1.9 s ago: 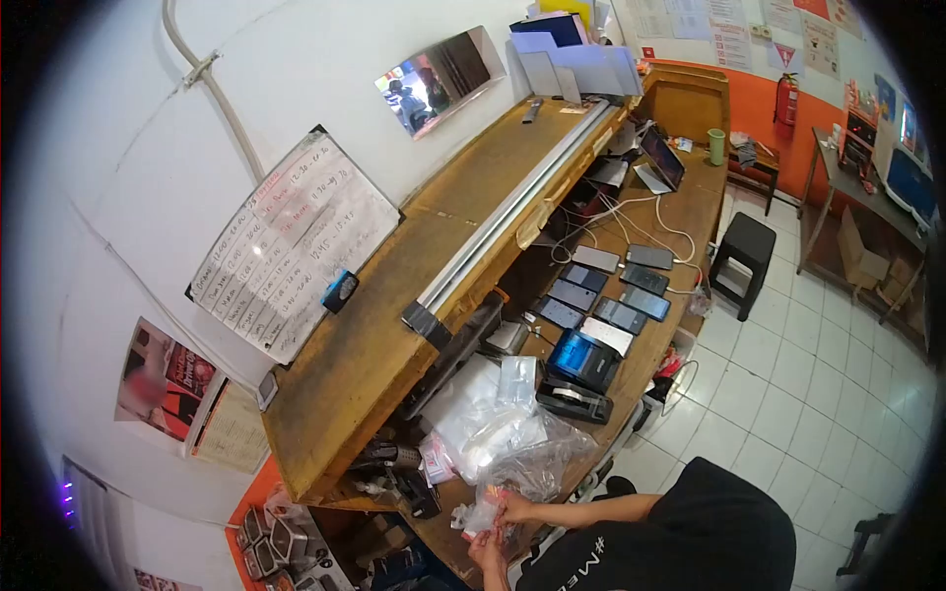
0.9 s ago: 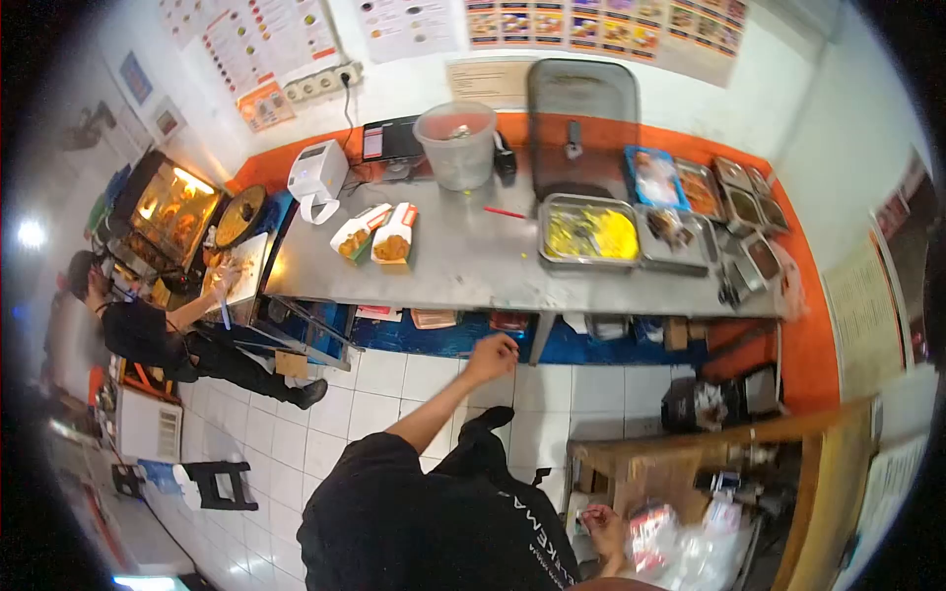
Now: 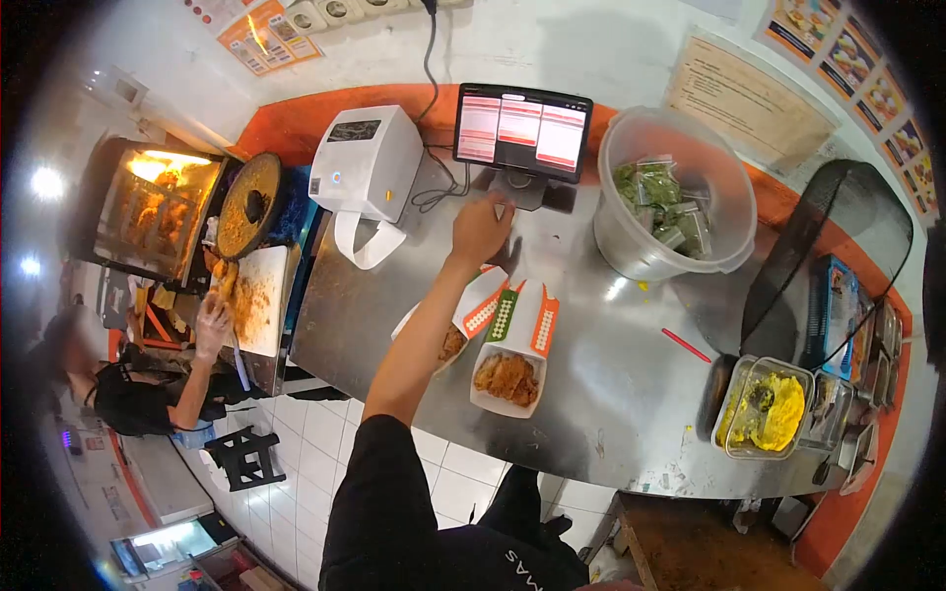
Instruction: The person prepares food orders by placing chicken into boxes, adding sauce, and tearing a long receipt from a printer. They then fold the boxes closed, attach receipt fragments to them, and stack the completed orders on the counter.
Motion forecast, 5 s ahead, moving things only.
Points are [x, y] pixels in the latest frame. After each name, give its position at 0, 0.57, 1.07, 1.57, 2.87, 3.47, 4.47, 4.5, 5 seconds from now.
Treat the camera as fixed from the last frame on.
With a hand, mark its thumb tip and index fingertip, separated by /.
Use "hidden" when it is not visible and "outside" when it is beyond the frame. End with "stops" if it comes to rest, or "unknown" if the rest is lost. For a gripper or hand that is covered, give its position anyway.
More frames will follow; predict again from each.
left hand: [515, 205]/[501, 190] [498, 173]/[467, 145] [460, 213]/[428, 185] [616, 508]/[619, 480] outside outside outside stops

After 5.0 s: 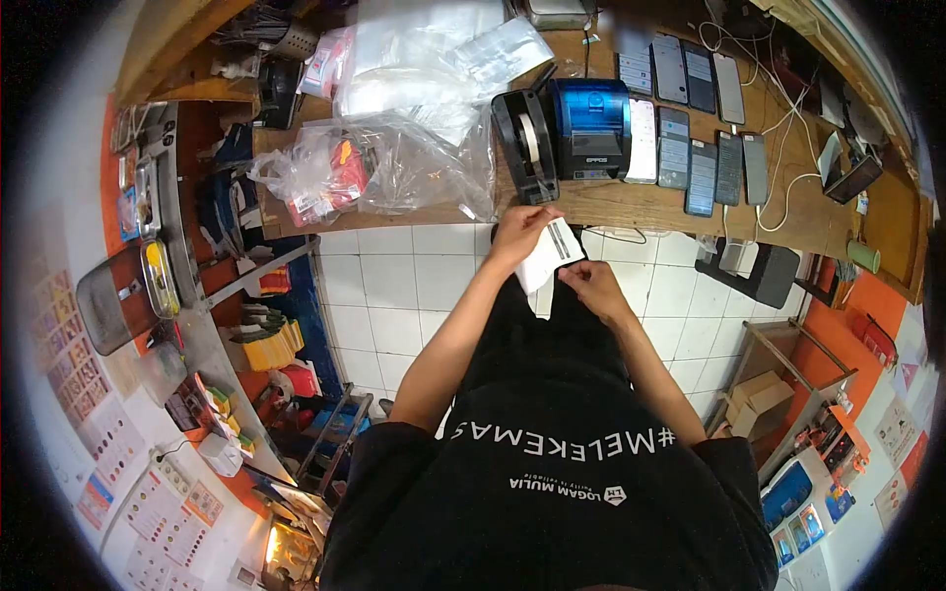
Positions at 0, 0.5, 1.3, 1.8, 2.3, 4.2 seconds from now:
clear plastic bag with red food box: [319, 176] [319, 176] [265, 180] hidden hidden hidden
white order receipt: [548, 257] [500, 269] [280, 203] hidden hidden hidden
left hand: [560, 216]/[566, 217] [475, 238]/[475, 238] [287, 350]/[276, 347] [459, 333]/[441, 327] unknown
right hand: [561, 272]/[566, 280] [525, 283]/[540, 289] [257, 127]/[263, 108] unknown

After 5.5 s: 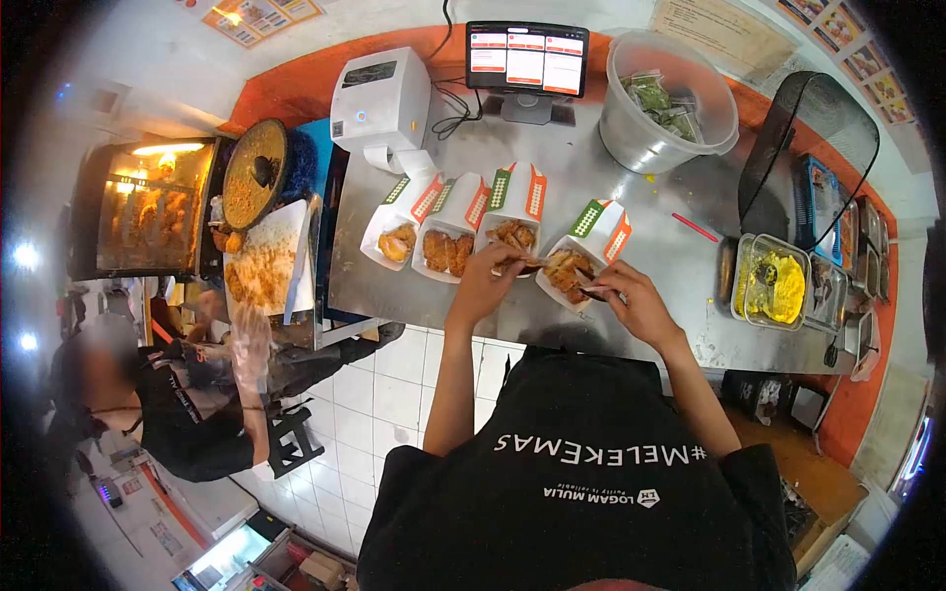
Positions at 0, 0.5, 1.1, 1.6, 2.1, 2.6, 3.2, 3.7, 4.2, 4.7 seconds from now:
open paper box of chicken: [582, 256] [582, 256] [582, 256] [597, 260] [628, 245] stops
open paper box of chicken: [513, 216] [513, 216] [514, 216] [564, 220] stops
open paper box of chicken: [449, 232] [449, 232] [455, 225] [492, 214] [510, 208] stops
open paper box of chicken: [401, 223] [401, 223] [401, 223] [401, 223] [401, 223] [440, 203] [462, 198] stops
dark sauce packet: [590, 287] [576, 267] [599, 269] [614, 271] stops
dark sauce packet: [525, 266] [562, 244] stops
dark sauce packet: hidden [448, 259] [493, 237] stops
left hand: [525, 265]/[529, 255] [468, 260]/[453, 239] [427, 271]/[417, 258] [459, 254]/[456, 237] [441, 251]/[432, 232] [469, 230]/[458, 215] [549, 310]/[534, 299] [614, 322]/[608, 296] [735, 321]/[732, 300] [529, 268]/[530, 267]
right hand: [605, 290]/[596, 281] [589, 275]/[578, 262] [486, 243]/[483, 219] [607, 290]/[611, 288] [648, 285]/[646, 278] [686, 301]/[684, 293] [832, 279]/[836, 275] [827, 278]/[828, 276] [771, 325]/[767, 319] [675, 316]/[671, 306]

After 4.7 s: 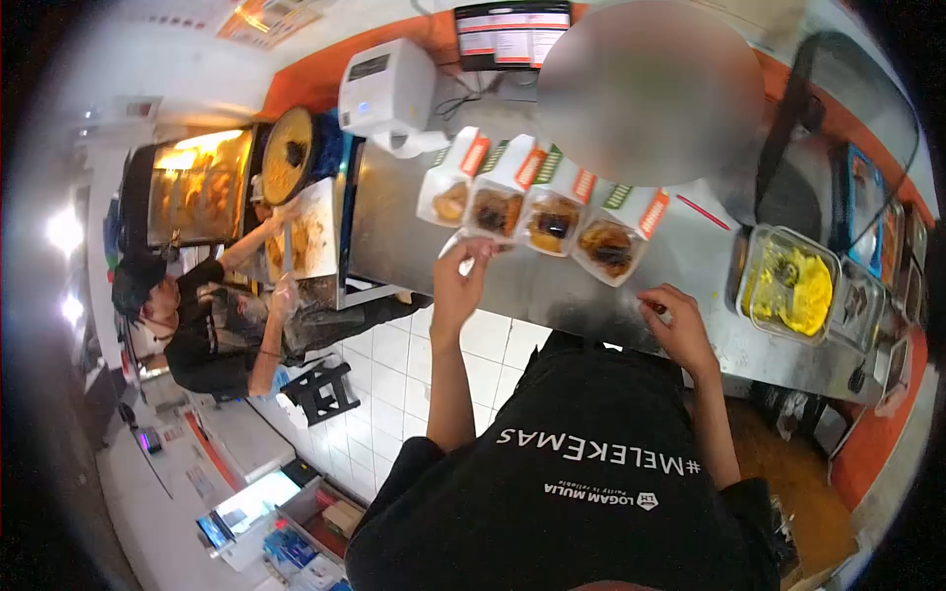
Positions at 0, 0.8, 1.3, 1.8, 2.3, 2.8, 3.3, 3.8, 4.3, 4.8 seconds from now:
small clear plastic pouch: hidden hidden hidden hidden [889, 253] [888, 367] [892, 387] [887, 415] [888, 419] [896, 420]
left hand: [487, 249]/[491, 247] [564, 245]/[561, 239] [731, 365]/[737, 343] [792, 352]/[800, 329] [827, 367]/[834, 342] [882, 370]/[880, 353] [893, 393]/[895, 384] [886, 418]/[888, 412] [889, 421]/[891, 417] [900, 417]/[902, 416]
right hand: [645, 310]/[643, 299] [773, 347]/[775, 350] [868, 245]/[871, 241] [869, 252]/[873, 250] [888, 255]/[887, 254] [893, 378]/[889, 376] [894, 388]/[892, 382] [888, 419]/[887, 410] [888, 419]/[886, 414] [892, 424]/[887, 425]

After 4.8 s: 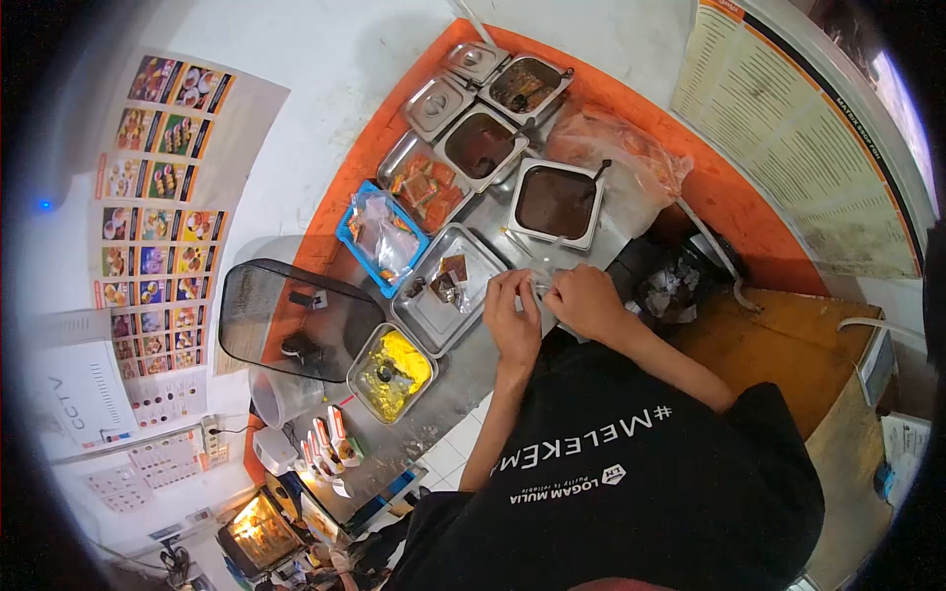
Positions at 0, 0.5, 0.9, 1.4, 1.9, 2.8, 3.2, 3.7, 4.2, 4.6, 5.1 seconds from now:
small clear plastic pouch: [541, 285] [549, 290] [525, 295] [485, 315] [467, 310] [536, 191] [541, 189] [544, 184] [546, 179] [546, 181] [530, 182]
small black sauce ladle: [600, 171] [600, 171] [600, 171] [587, 191] [575, 215] [578, 162] [585, 162] [582, 163] [565, 172] [573, 168] [584, 172]
left hand: [529, 281]/[528, 277] [540, 287]/[545, 269] [550, 303]/[532, 268] [508, 321]/[481, 292] [495, 303]/[463, 280] [559, 198]/[510, 154] [568, 191]/[517, 146] [572, 190]/[525, 143] [572, 191]/[529, 143] [568, 191]/[527, 141] [552, 193]/[512, 147]
right hand: [551, 291]/[562, 292] [560, 285]/[563, 277] [584, 230]/[583, 228] [593, 176]/[593, 181] [619, 207]/[613, 207] [653, 158]/[648, 157] [660, 154]/[653, 156] [655, 153]/[647, 151] [633, 181]/[629, 174] [637, 174]/[633, 168] [646, 184]/[641, 180]

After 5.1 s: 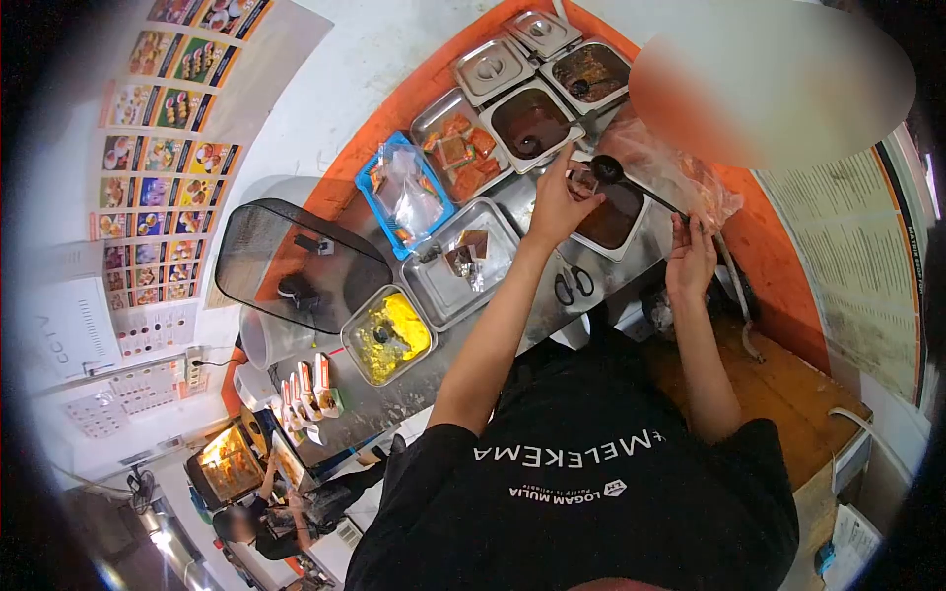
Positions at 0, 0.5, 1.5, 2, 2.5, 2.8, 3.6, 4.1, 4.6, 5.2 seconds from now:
small clear plastic pouch: [582, 183] [472, 287] [366, 502] [365, 504] [362, 498] [373, 489] [388, 479] [394, 474] [383, 493] [305, 454]
small black sauce ladle: [640, 188] [615, 261] hidden hidden hidden hidden hidden hidden hidden hidden
dark sauce packet: hidden hidden hidden hidden hidden hidden [432, 255] [265, 354] [271, 435] [275, 444]
left hand: [603, 200]/[572, 141] [491, 283]/[444, 204] [366, 507]/[355, 502] [366, 507]/[356, 502] [360, 503]/[357, 500] [366, 497]/[363, 495] [448, 511]/[446, 509] [394, 480]/[391, 477] [381, 496]/[382, 493] [306, 461]/[306, 456]
right hand: [699, 218]/[694, 212] [542, 253]/[545, 219] [364, 497]/[365, 493] [368, 503]/[367, 499] [362, 492]/[360, 490] [378, 475]/[380, 471] [443, 236]/[456, 221] [280, 332]/[286, 331] [280, 428]/[283, 424] [310, 460]/[307, 456]

